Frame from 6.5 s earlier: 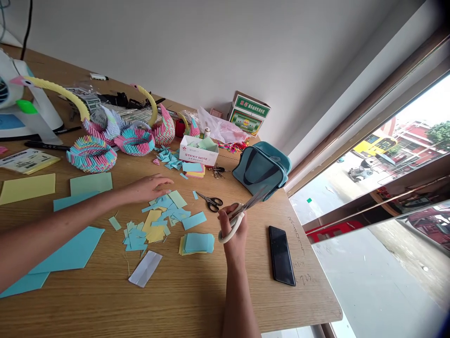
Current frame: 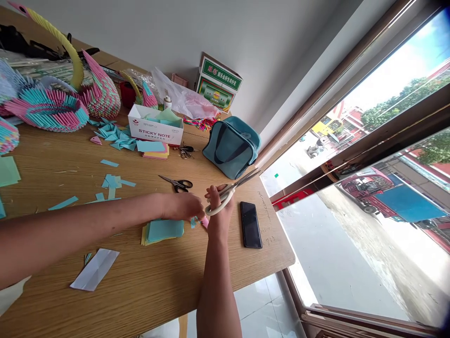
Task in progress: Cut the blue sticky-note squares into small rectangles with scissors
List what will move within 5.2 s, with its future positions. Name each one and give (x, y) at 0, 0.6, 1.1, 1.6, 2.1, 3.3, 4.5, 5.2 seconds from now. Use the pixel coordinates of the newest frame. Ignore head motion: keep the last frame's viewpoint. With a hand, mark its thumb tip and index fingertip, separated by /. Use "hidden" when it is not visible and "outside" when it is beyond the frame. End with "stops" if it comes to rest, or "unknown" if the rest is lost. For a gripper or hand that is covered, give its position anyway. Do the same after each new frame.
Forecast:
large white-handled scissors: (230, 190) (230, 188) (229, 190) (225, 189) (222, 189) (220, 190) stops
pile of blue and yellow paper scraps: (109, 186) (109, 186) (109, 186) (86, 208) (74, 214) (112, 212) (105, 171) (164, 112)
right hand: (214, 186)/(218, 190) (212, 186)/(217, 190) (211, 186)/(216, 191) (208, 187)/(214, 191) (203, 188)/(209, 192) (202, 188)/(208, 192) (200, 188)/(207, 192) (197, 192)/(202, 196)

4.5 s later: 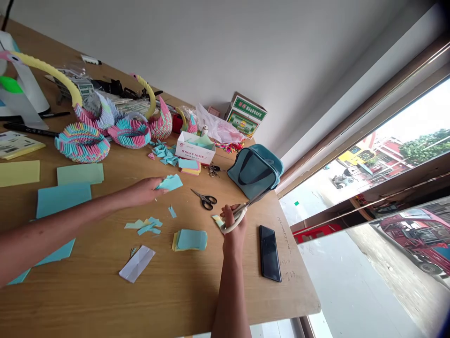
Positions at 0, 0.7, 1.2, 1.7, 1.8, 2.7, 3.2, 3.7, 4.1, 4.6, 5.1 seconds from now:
large white-handled scissors: (243, 209) (241, 211) (237, 209) (233, 207) (233, 208) (233, 209) (234, 209) (234, 209) (234, 209) (228, 211) (227, 209)
pile of blue and yellow paper scraps: (169, 183) (204, 141) hidden hidden hidden hidden hidden hidden hidden hidden hidden
small bunch of blue paper strips: (149, 225) (149, 225) (158, 226) (144, 235) (154, 226) (154, 218) (154, 223) (151, 222) (166, 172) hidden hidden
left hand: (168, 188)/(170, 188) (200, 135)/(205, 132) (158, 225)/(172, 216) (142, 237)/(165, 226) (155, 227)/(169, 219) (155, 216)/(157, 215) (156, 219)/(155, 223) (151, 221)/(154, 221) (167, 172)/(169, 172) unknown
right hand: (227, 206)/(231, 211) (224, 209)/(227, 213) (221, 206)/(226, 210) (217, 206)/(222, 211) (217, 206)/(222, 211) (218, 207)/(222, 212) (218, 206)/(223, 211) (218, 206)/(222, 212) (217, 208)/(220, 213) stops

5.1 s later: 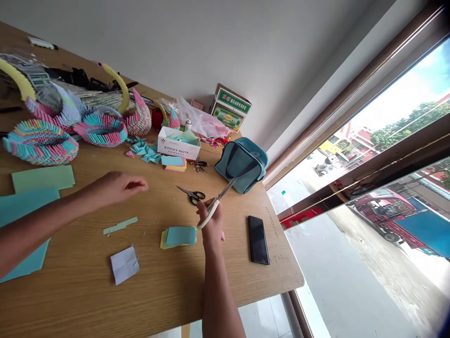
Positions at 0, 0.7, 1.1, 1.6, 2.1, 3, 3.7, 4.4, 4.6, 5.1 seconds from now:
large white-handled scissors: (215, 202) (219, 203) (212, 205) (215, 203) (215, 210) (177, 234) (145, 243) (146, 229) (147, 219) (144, 228)
pale green paper strip: (120, 225) (164, 155) (183, 124) hidden hidden hidden hidden hidden hidden hidden
white paper template: (124, 265) (124, 265) (124, 265) (124, 265) (131, 262) (122, 219) (101, 262) (116, 251) (119, 244) (112, 248)
blue sticky-note square: (25, 255) (25, 255) (25, 255) (25, 255) (25, 255) (25, 255) (25, 255) (26, 254) (33, 249) outside
right hand: (202, 202)/(207, 205) (204, 201)/(208, 206) (199, 203)/(203, 208) (201, 203)/(205, 207) (197, 210)/(204, 212) (151, 245)/(164, 240) (115, 259)/(130, 254) (133, 243)/(146, 244) (142, 230)/(148, 231) (130, 236)/(139, 231)

